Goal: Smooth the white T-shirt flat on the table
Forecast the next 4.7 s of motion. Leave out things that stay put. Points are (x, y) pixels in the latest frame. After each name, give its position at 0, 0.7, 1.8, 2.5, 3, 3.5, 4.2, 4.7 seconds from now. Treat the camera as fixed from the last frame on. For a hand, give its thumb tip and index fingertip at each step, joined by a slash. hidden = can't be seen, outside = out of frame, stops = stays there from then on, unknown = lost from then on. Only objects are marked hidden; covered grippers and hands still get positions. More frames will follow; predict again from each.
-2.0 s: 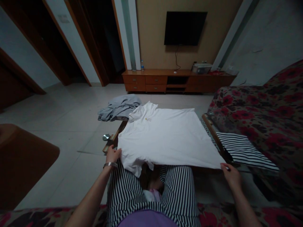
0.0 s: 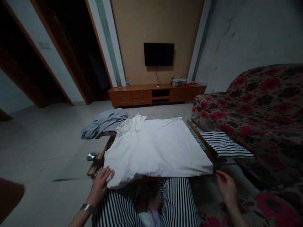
white T-shirt: (155, 148) (157, 149) (162, 148) (161, 147) (160, 148) (156, 147) (149, 143) (148, 144)
left hand: (108, 182)/(112, 172) (123, 186)/(123, 183) (128, 135)/(126, 136) (124, 134)/(122, 137) (123, 131)/(120, 134) (129, 129)/(129, 126) (131, 130)/(123, 126) (133, 130)/(132, 126)
right hand: (214, 176)/(213, 172) (143, 181)/(143, 174) (147, 142)/(146, 139) (147, 141)/(146, 137) (160, 132)/(160, 129) (149, 124)/(148, 123) (128, 123)/(128, 120) (136, 119)/(136, 118)

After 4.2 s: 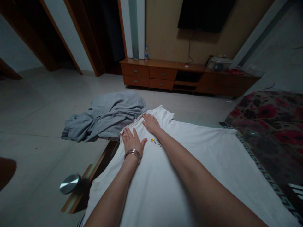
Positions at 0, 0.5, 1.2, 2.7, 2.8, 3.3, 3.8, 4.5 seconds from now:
white T-shirt: (178, 177) (174, 176) (171, 175) (173, 172) (173, 172) (174, 172) (173, 170) (165, 158)
left hand: (146, 139)/(133, 129) (150, 141)/(150, 132) (152, 142)/(150, 133) (174, 121)/(175, 115) (174, 121)/(174, 116) (173, 120)/(171, 115) (173, 121)/(171, 115) (180, 126)/(180, 117)
right hand: (143, 122)/(143, 116) (157, 118)/(157, 116) (180, 125)/(180, 121) (224, 128)/(221, 124) (210, 128)/(207, 124) (234, 128)/(236, 125) (232, 129)/(233, 125) (227, 152)/(224, 144)

